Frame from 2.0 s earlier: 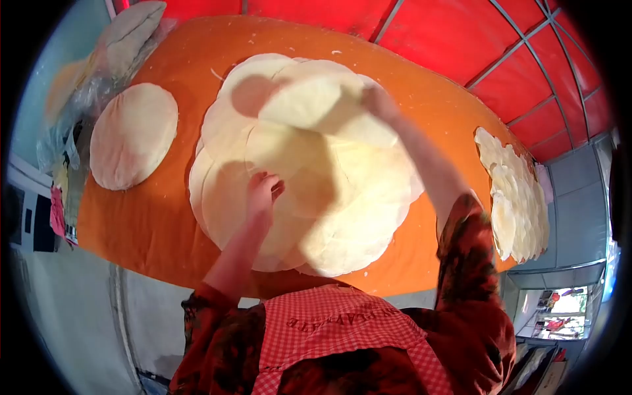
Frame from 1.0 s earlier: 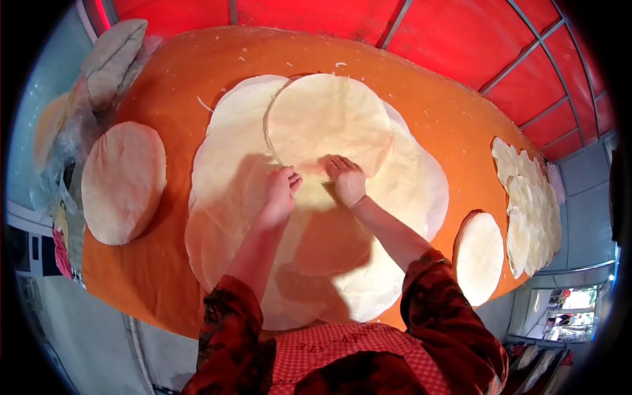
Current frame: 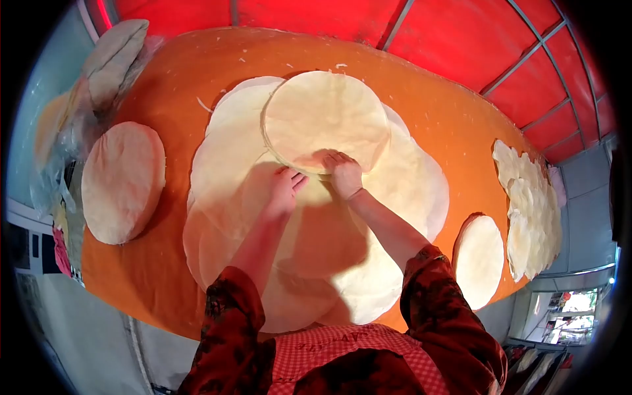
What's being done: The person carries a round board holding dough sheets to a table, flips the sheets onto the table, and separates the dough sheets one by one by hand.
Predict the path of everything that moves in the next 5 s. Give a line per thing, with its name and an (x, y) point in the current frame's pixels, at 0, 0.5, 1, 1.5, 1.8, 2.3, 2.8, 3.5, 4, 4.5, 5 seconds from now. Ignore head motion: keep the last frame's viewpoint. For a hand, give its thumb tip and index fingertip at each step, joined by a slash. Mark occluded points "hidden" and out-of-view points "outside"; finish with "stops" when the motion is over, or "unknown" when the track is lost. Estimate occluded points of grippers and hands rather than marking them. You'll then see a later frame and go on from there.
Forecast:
stack of round dough sheets: (325, 121) (327, 124) (342, 92) (413, 188) (413, 196) (413, 202) (414, 180) (321, 209) (314, 226) (324, 218) (325, 252)
left hand: (294, 167)/(298, 163) (294, 166)/(298, 163) (319, 182)/(321, 181) (359, 226)/(356, 224) (357, 221)/(357, 222) (365, 217)/(365, 218) (351, 244)/(347, 237) (268, 261)/(266, 261) (262, 259)/(270, 255) (278, 251)/(284, 243) (277, 286)/(274, 283)
right hand: (324, 169)/(327, 161) (320, 178)/(323, 157) (381, 97)/(373, 91) (407, 232)/(407, 225) (400, 237)/(401, 229) (394, 249)/(405, 229) (419, 200)/(412, 191) (328, 254)/(319, 246) (303, 282)/(303, 260) (311, 267)/(302, 252) (311, 312)/(315, 287)

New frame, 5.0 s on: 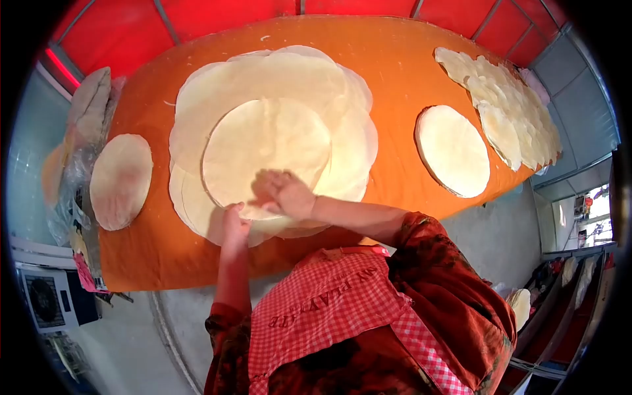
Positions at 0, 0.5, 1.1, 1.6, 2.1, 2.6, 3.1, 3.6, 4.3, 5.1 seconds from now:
stack of round dough sheets: (267, 155) (271, 155) (275, 152) (274, 150) (266, 156) (265, 158) (263, 159) (259, 160) (247, 151) (186, 122)
left hand: (242, 202)/(241, 202) (243, 206)/(241, 203) (239, 204)/(240, 198) (255, 204)/(254, 199) (240, 202)/(239, 201) (241, 202)/(240, 201) (242, 205)/(241, 202) (243, 204)/(242, 198) (226, 187)/(224, 187) (157, 215)/(169, 199)
right hand: (267, 207)/(265, 183) (328, 136)/(329, 126) (326, 132)/(325, 127) (318, 135)/(327, 118) (323, 130)/(320, 115) (311, 121)/(313, 124) (314, 121)/(314, 107) (310, 131)/(314, 112) (285, 179)/(263, 167) (194, 74)/(200, 67)

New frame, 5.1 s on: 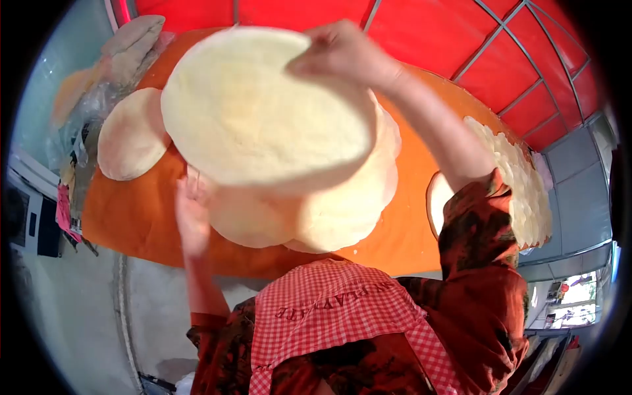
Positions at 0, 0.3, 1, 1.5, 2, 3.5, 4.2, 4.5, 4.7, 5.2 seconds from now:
stack of round dough sheets: (267, 107) (298, 160) (310, 183) (309, 185) (356, 211) (356, 239) (497, 210) (466, 216) stops
left hand: (177, 182)/(192, 172) (237, 197)/(244, 189) (247, 197)/(247, 198) (251, 193)/(250, 192) (287, 215)/(297, 215) (325, 283)/(318, 274) (479, 220)/(470, 198) (442, 222)/(437, 216) (439, 221)/(434, 214) (449, 229)/(444, 224)
right hand: (298, 67)/(301, 63) (349, 116)/(346, 111) (353, 160)/(357, 149) (359, 172)/(358, 165) (391, 235)/(392, 228) (397, 220)/(393, 222) (515, 213)/(515, 204) (483, 227)/(481, 222) (482, 226)/(480, 221) (477, 226)/(477, 225)

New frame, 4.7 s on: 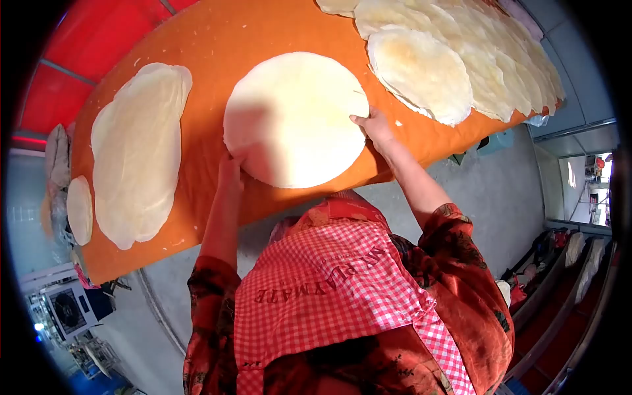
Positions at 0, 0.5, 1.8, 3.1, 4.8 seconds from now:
stack of round dough sheets: (296, 119) (296, 122) (286, 111) (307, 108) (313, 112)
left hand: (244, 152)/(244, 144) (251, 159)/(248, 154) (232, 143)/(220, 125) (272, 149)/(255, 145) (275, 158)/(257, 141)
right hand: (352, 115)/(353, 108) (357, 116)/(365, 113) (376, 105)/(377, 107) (309, 47)/(309, 52) (384, 102)/(383, 98)

